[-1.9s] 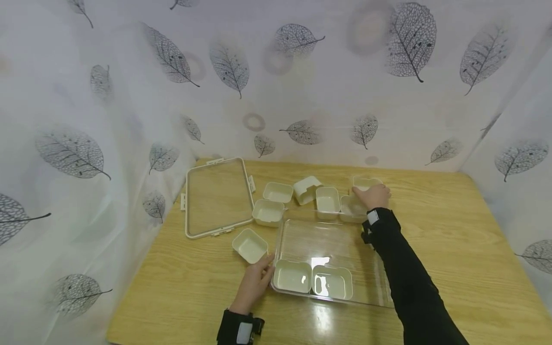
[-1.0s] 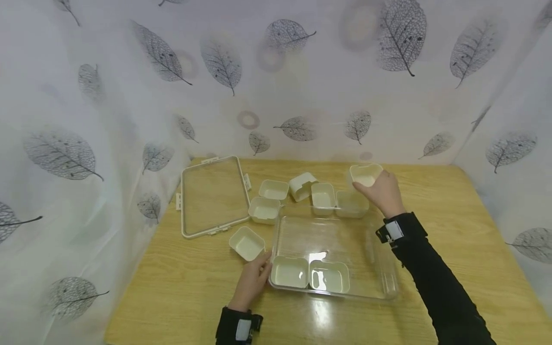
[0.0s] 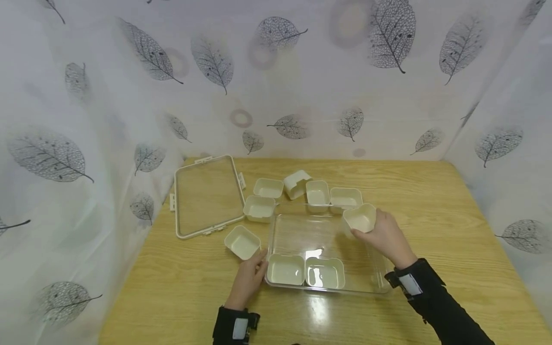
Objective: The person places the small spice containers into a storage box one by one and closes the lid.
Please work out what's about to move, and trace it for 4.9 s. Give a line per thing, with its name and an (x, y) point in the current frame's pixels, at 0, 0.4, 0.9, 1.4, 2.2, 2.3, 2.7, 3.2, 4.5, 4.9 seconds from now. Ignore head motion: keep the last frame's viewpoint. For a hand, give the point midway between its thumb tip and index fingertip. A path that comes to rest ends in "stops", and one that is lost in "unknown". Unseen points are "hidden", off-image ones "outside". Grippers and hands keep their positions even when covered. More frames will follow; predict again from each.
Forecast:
small cream spice container: (360, 220) (356, 229) (356, 242) (354, 249) (355, 254) (355, 254) (355, 254) (356, 253) (364, 272) (364, 273)
right hand: (358, 224) (356, 228) (359, 245) (359, 252) (359, 258) (358, 260) (358, 249) (362, 241) (370, 259) (371, 262)

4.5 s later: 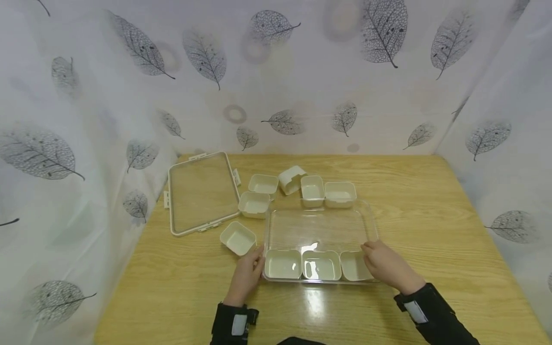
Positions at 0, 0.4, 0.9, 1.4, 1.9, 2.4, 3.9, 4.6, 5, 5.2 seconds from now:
left hand: (264, 252) (264, 252) (264, 252) (264, 252) (264, 252) (264, 252) (238, 237) stops
right hand: (364, 252) (365, 255) (374, 244) (380, 240) stops

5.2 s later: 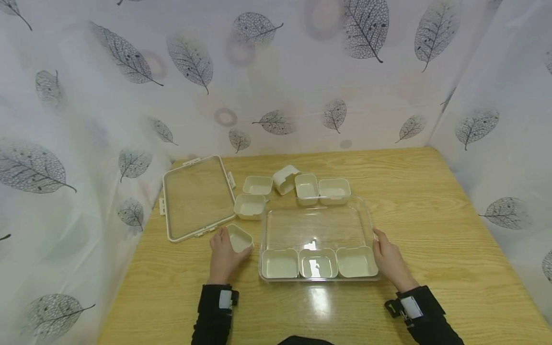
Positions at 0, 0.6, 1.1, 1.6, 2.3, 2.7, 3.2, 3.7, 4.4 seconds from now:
small cream spice container: (236, 240) (237, 238) (238, 228) (260, 219) (278, 225) (281, 228) (283, 230) stops
left hand: (237, 238) (237, 237) (238, 227) (260, 219) (280, 225) (283, 228) (285, 229) (285, 231) (281, 235)

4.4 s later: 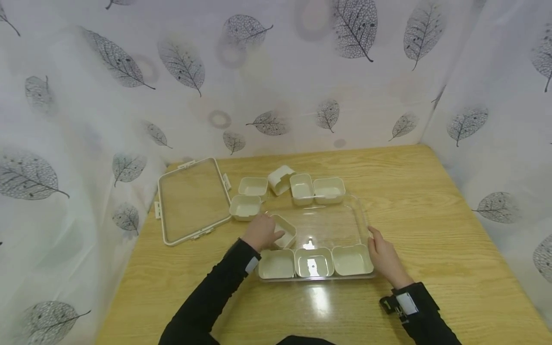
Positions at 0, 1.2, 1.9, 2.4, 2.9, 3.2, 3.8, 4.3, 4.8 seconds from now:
small cream spice container: (280, 231) (316, 235) (332, 234) (340, 233) (345, 233) stops
left hand: (276, 236) (301, 241) (315, 241) (323, 241) (327, 236) (329, 234) (302, 216) (250, 194) (245, 200)

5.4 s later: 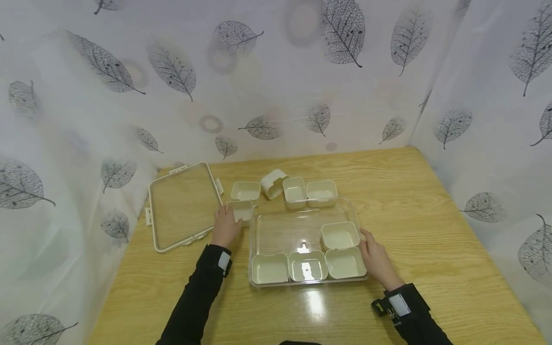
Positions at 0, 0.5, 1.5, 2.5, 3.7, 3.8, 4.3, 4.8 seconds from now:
small cream spice container: (239, 213) (238, 213) (236, 225) (234, 231) (227, 243) (226, 243) (227, 244) (228, 237)
left hand: (235, 213) (236, 222) (234, 237) (246, 225) (232, 232) (232, 233) (232, 237) (235, 232)

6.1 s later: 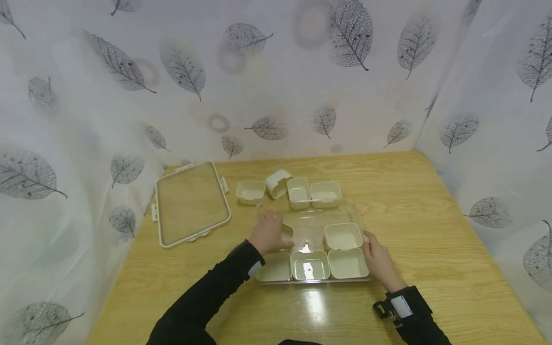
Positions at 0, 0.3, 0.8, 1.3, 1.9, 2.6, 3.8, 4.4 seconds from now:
small cream spice container: (279, 236) (280, 237) (282, 239) (291, 240) (301, 240) (308, 239) stops
left hand: (286, 232) (287, 234) (287, 229) (291, 232) (299, 233) (305, 234) (291, 211) (254, 190)

